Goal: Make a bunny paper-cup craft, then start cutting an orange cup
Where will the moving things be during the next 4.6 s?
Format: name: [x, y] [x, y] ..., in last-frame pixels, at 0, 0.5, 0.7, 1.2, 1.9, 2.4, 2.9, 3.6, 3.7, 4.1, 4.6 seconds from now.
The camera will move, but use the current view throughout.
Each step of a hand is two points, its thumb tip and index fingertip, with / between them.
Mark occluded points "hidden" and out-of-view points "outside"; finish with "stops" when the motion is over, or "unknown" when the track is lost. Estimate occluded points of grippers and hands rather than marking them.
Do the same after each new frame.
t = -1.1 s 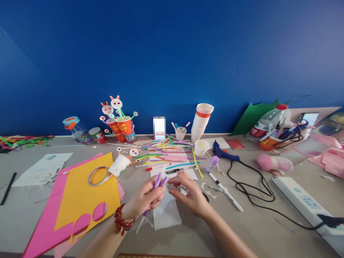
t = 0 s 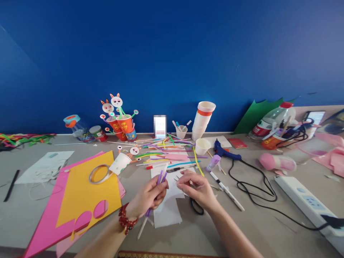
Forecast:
bunch of purple and white straws: [154, 201] [159, 203] [159, 203] [159, 203] [159, 203] [160, 202] [160, 203] [161, 207] [161, 206] [162, 204] [161, 207]
roll of clear tape: [192, 186] [189, 189] [189, 189] [189, 189] [189, 188] [189, 188] [188, 187] [190, 192] [189, 195] [185, 199] [187, 200]
left hand: [167, 182]/[167, 188] [171, 186]/[172, 193] [172, 189]/[172, 197] [172, 187]/[173, 197] [172, 187]/[171, 197] [173, 187]/[170, 199] [172, 188]/[173, 199] [173, 191]/[174, 204] [172, 190]/[174, 202] [172, 188]/[172, 200] [172, 190]/[173, 203]
right hand: [178, 184]/[179, 187] [173, 186]/[173, 189] [173, 186]/[173, 190] [174, 186]/[175, 190] [174, 183]/[175, 187] [173, 182]/[176, 187] [174, 184]/[179, 183] [176, 188]/[178, 190] [177, 188]/[178, 191] [176, 186]/[178, 193] [176, 187]/[179, 194]

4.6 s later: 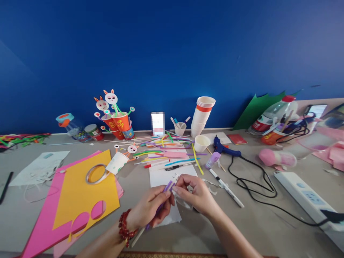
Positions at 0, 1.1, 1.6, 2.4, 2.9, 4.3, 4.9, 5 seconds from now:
bunch of purple and white straws: [160, 207] [160, 207] [162, 206] [158, 209] [160, 206] [154, 221] [153, 233] [155, 231]
roll of clear tape: [186, 200] [185, 190] [184, 196] [187, 190] [187, 191] [179, 233] [178, 255] [181, 250]
left hand: [170, 189]/[172, 203] [173, 194]/[175, 209] [174, 197]/[173, 212] [171, 193]/[173, 207] [174, 195]/[174, 207] [171, 214]/[171, 216] [168, 231]/[172, 234] [168, 228]/[172, 228]
right hand: [174, 186]/[178, 193] [174, 187]/[175, 180] [173, 195]/[172, 194] [179, 186]/[174, 181] [174, 187]/[176, 190] [180, 220]/[172, 210] [190, 245]/[172, 242] [188, 242]/[172, 239]

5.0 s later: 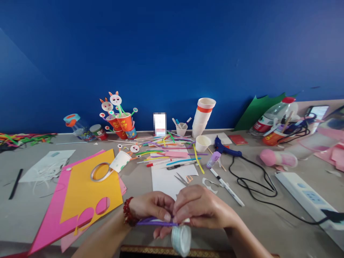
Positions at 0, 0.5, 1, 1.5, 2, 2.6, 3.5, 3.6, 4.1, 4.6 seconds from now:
bunch of purple and white straws: [157, 223] [167, 198] [162, 192] [159, 188] [160, 190] [158, 187] [159, 194] [159, 195] [160, 195] [163, 198]
roll of clear tape: [181, 240] [177, 210] [173, 196] [171, 190] [174, 190] [175, 189] [184, 185] stops
left hand: [169, 220]/[173, 222] [168, 203]/[177, 195] [170, 185]/[172, 192] [166, 180]/[169, 185] [167, 181]/[169, 191] [163, 176]/[169, 179] [164, 177]/[171, 183] [164, 177]/[171, 183] [166, 179]/[171, 186] [166, 185]/[172, 190]
right hand: [188, 230]/[173, 230] [180, 197]/[176, 195] [179, 183]/[179, 174] [172, 199]/[174, 196] [175, 196]/[179, 195] [175, 193]/[180, 194] [177, 182]/[185, 189] [177, 182]/[186, 189] [176, 179]/[188, 187] [174, 179]/[186, 186]

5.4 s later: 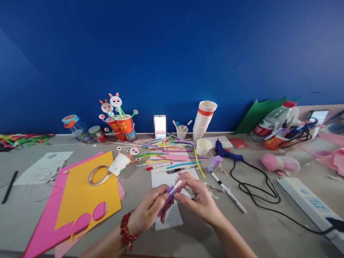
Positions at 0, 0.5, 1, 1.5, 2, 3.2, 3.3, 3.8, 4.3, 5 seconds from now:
bunch of purple and white straws: [166, 202] [166, 198] [167, 190] [160, 187] [156, 189] [155, 204] [151, 210] [163, 210] [161, 192] [161, 193]
roll of clear tape: [188, 193] [187, 191] [185, 192] [177, 195] [175, 191] [172, 194] [171, 196] [173, 192] [176, 189] [180, 186]
left hand: [170, 192]/[170, 205] [170, 194]/[174, 190] [169, 196]/[174, 189] [161, 191]/[166, 184] [161, 186]/[163, 180] [165, 180]/[166, 180] [167, 182]/[166, 182] [164, 178]/[165, 180] [170, 184]/[174, 186] [169, 182]/[170, 193]
right hand: [176, 193]/[177, 194] [177, 190]/[180, 192] [177, 186]/[181, 190] [172, 196]/[173, 193] [173, 195]/[181, 198] [165, 199]/[171, 201] [165, 200]/[171, 202] [166, 199]/[175, 199] [173, 192]/[181, 194] [177, 187]/[183, 192]

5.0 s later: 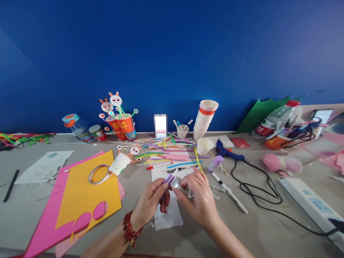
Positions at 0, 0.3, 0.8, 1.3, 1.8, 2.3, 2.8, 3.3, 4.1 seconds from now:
bunch of purple and white straws: [161, 193] [161, 201] [162, 204] [167, 204] [163, 200] [160, 193] [159, 192] [159, 199] [160, 203]
roll of clear tape: [180, 186] [180, 186] [184, 189] [182, 188] [185, 187] [179, 191] [176, 193] [180, 194] [182, 194]
left hand: [169, 182]/[171, 193] [169, 184]/[171, 194] [172, 188]/[175, 197] [178, 196]/[180, 204] [173, 189]/[172, 196] [170, 186]/[168, 194] [169, 186]/[168, 193] [171, 185]/[169, 194] [170, 184]/[169, 186]
right hand: [177, 187]/[183, 192] [178, 186]/[184, 193] [179, 186]/[183, 189] [179, 185]/[181, 189] [177, 189]/[177, 183] [175, 190]/[186, 195] [172, 194]/[182, 198] [176, 192]/[185, 200] [178, 191]/[187, 199]

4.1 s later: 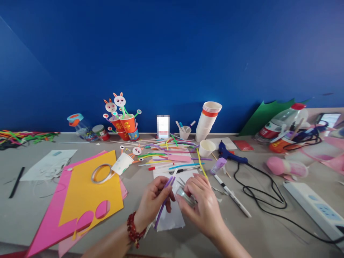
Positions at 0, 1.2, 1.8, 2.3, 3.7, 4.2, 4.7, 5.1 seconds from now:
bunch of purple and white straws: [162, 204] [159, 190] [163, 193] [162, 194] [163, 203] [161, 193] [161, 198] [160, 201]
roll of clear tape: [185, 195] [173, 209] [171, 204] [169, 205] [174, 208] [170, 199] [178, 197] [179, 196]
left hand: [172, 185]/[171, 188] [166, 185]/[167, 188] [170, 187]/[171, 188] [166, 185]/[168, 185] [172, 188]/[170, 189] [165, 181]/[166, 184] [168, 184]/[168, 186] [167, 186]/[168, 185]
right hand: [180, 192]/[189, 200] [170, 210]/[180, 215] [169, 210]/[179, 213] [169, 218]/[173, 215] [176, 187]/[177, 190] [168, 210]/[173, 205] [179, 205]/[180, 204] [181, 203]/[182, 203]

